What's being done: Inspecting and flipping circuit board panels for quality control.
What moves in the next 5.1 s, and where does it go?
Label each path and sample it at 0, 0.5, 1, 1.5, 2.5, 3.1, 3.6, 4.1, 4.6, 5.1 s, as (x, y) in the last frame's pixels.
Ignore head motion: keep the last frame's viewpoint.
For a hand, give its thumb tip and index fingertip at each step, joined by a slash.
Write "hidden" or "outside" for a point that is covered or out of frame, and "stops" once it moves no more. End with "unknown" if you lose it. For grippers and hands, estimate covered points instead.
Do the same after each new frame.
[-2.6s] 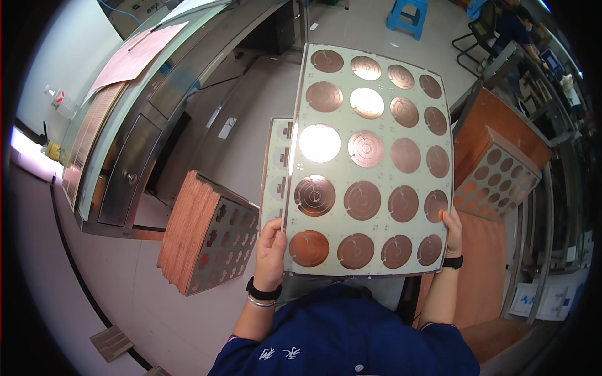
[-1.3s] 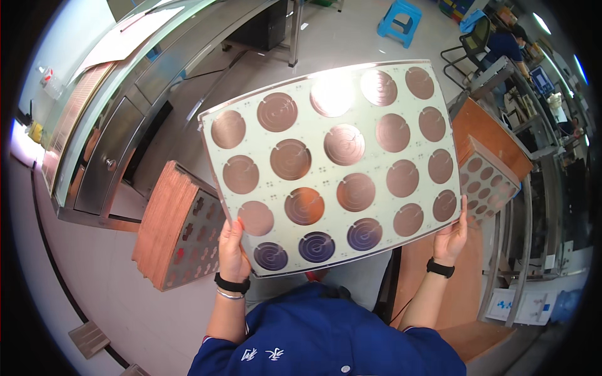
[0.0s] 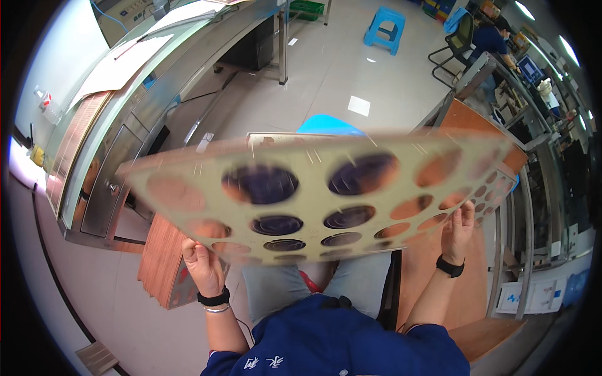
green circuit board panel with copper circles: (318, 201) (344, 226) (370, 222) (379, 202) (482, 244) (481, 208) (476, 192) stops
left hand: (199, 243)/(201, 237) (230, 235)/(227, 217) (233, 234)/(232, 216) (241, 232)/(253, 220) (310, 244)/(319, 234) (303, 236)/(308, 227) (278, 235)/(284, 227) (224, 227)/(226, 219) (227, 237)/(229, 229) (235, 240)/(231, 229)
right hand: (460, 211)/(458, 198) (448, 209)/(433, 196) (450, 229)/(434, 216) (446, 222)/(433, 208) (489, 277)/(493, 272) (466, 208)/(473, 206) (429, 189)/(450, 188) (398, 243)/(397, 235) (372, 265)/(369, 264) (423, 244)/(425, 236)

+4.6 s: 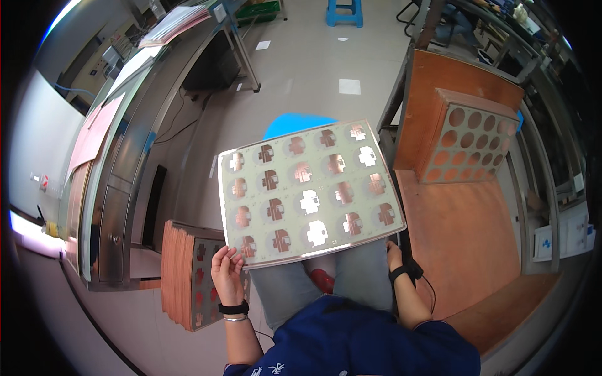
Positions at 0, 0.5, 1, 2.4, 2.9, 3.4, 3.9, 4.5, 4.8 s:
green circuit board panel with copper circles: (307, 187) (307, 187) (307, 187) (298, 178) (311, 191) (308, 194) (326, 208) (312, 178) (301, 198)
left hand: (225, 256)/(226, 247) (234, 256)/(230, 247) (234, 255)/(234, 248) (265, 267)/(262, 242) (247, 250)/(251, 233) (242, 251)/(246, 233) (234, 254)/(251, 238) (233, 257)/(235, 238) (216, 258)/(217, 247)
right hand: (388, 248)/(384, 247) (428, 217)/(428, 207) (393, 225)/(393, 209) (399, 223)/(389, 208) (424, 205)/(405, 198) (415, 214)/(399, 206) (413, 204)/(397, 198) (421, 207)/(412, 189) (451, 205)/(450, 185)

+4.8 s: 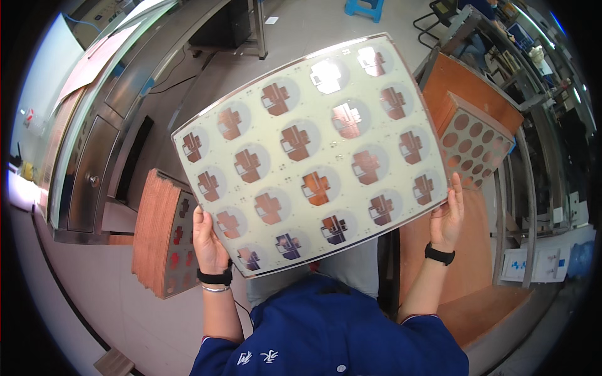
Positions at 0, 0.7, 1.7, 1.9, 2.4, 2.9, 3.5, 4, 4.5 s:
green circuit board panel with copper circles: (310, 161) (304, 172) (327, 195) (312, 196) (303, 135) (312, 137) (305, 145) (312, 148) (340, 164)
left hand: (207, 213)/(210, 201) (201, 213)/(205, 206) (212, 206)/(223, 190) (203, 214)/(217, 199) (241, 221)/(258, 194) (248, 218)/(245, 195) (235, 224)/(236, 201) (239, 233)/(237, 205) (247, 244)/(248, 217)
right hand: (454, 192)/(454, 174) (449, 191)/(443, 175) (454, 185)/(443, 172) (435, 180)/(420, 176) (407, 182)/(401, 168) (436, 188)/(417, 180) (424, 203)/(414, 191) (423, 201)/(408, 197) (435, 185)/(422, 174)

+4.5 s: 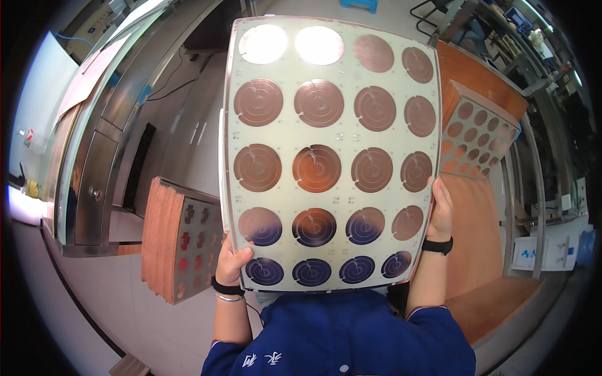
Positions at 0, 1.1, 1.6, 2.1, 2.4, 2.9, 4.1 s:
green circuit board panel with copper circles: (339, 164) (336, 148) (319, 180) (328, 177) (330, 175) (334, 174) (376, 190)
left hand: (248, 250)/(249, 223) (227, 216)/(230, 201) (208, 222)/(214, 215) (205, 222)/(210, 215) (203, 222)/(209, 216) (197, 218)/(203, 212) (235, 224)/(229, 201)
right hand: (438, 181)/(423, 170) (464, 187)/(456, 170) (447, 191)/(435, 176) (439, 190)/(427, 175) (437, 193)/(426, 182) (443, 185)/(432, 176) (447, 203)/(431, 186)

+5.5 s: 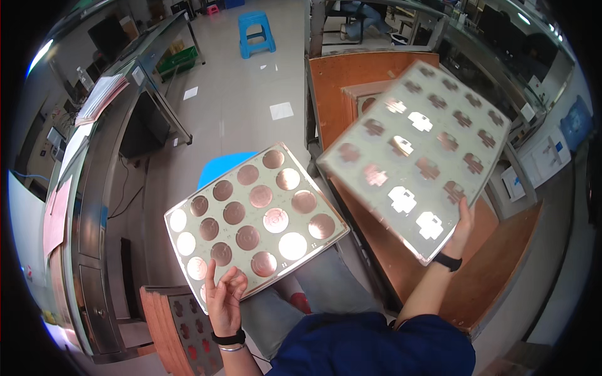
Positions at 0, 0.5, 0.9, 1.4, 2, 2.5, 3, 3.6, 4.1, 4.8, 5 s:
green circuit board panel with copper circles: (423, 150) (425, 167) (398, 124) (389, 127) stops
green circuit board panel with copper circles: (251, 222) (251, 222) (251, 222) (251, 222) (251, 222) (248, 218) (268, 222) (228, 203) (249, 223) (244, 231) (242, 230)
left hand: (221, 283)/(215, 262) (208, 278)/(205, 262) (206, 282)/(205, 268) (189, 297)/(186, 289) (199, 290)/(200, 287) (198, 301)/(194, 289) (190, 309)/(188, 294) (228, 291)/(228, 272) (211, 296)/(213, 282) (205, 300)/(207, 286) (204, 300)/(206, 286)
right hand: (459, 196)/(459, 182) (450, 167)/(450, 163) (360, 152)/(372, 138) (338, 197)/(334, 183) (333, 219)/(331, 201) (341, 213)/(336, 197) (379, 193)/(368, 184) (329, 246)/(318, 241) (351, 206)/(337, 203) (344, 218)/(332, 211) (343, 220)/(331, 214)

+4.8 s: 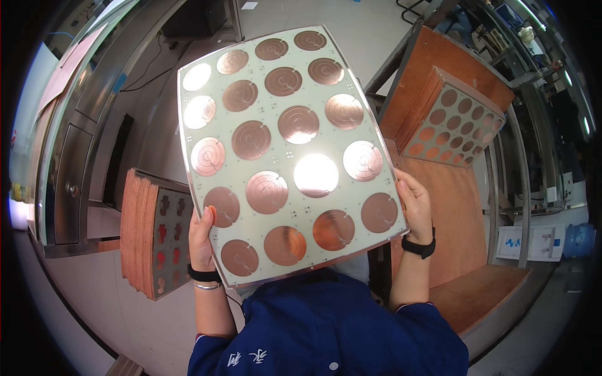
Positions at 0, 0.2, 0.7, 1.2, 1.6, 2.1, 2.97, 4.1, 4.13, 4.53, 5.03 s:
green circuit board panel with copper circles: (282, 148) (280, 146) (302, 158) (327, 106) (308, 146) (302, 170) (266, 99) (279, 143) (278, 143) (280, 143) (311, 132)
left hand: (207, 209)/(213, 193) (205, 209)/(213, 193) (211, 220)/(219, 199) (233, 208)/(241, 190) (202, 215)/(208, 198) (182, 220)/(192, 206) (214, 216)/(234, 184) (208, 205)/(212, 189) (206, 205)/(211, 189) (199, 208)/(209, 193) (183, 207)/(206, 183)
right hand: (400, 181)/(389, 169) (398, 182)/(386, 171) (401, 166)/(386, 154) (393, 175)/(391, 157) (452, 172)/(445, 152) (433, 178)/(425, 165) (378, 178)/(373, 157) (405, 171)/(390, 168) (404, 171)/(390, 168) (409, 166)/(386, 165) (409, 154)/(398, 143)

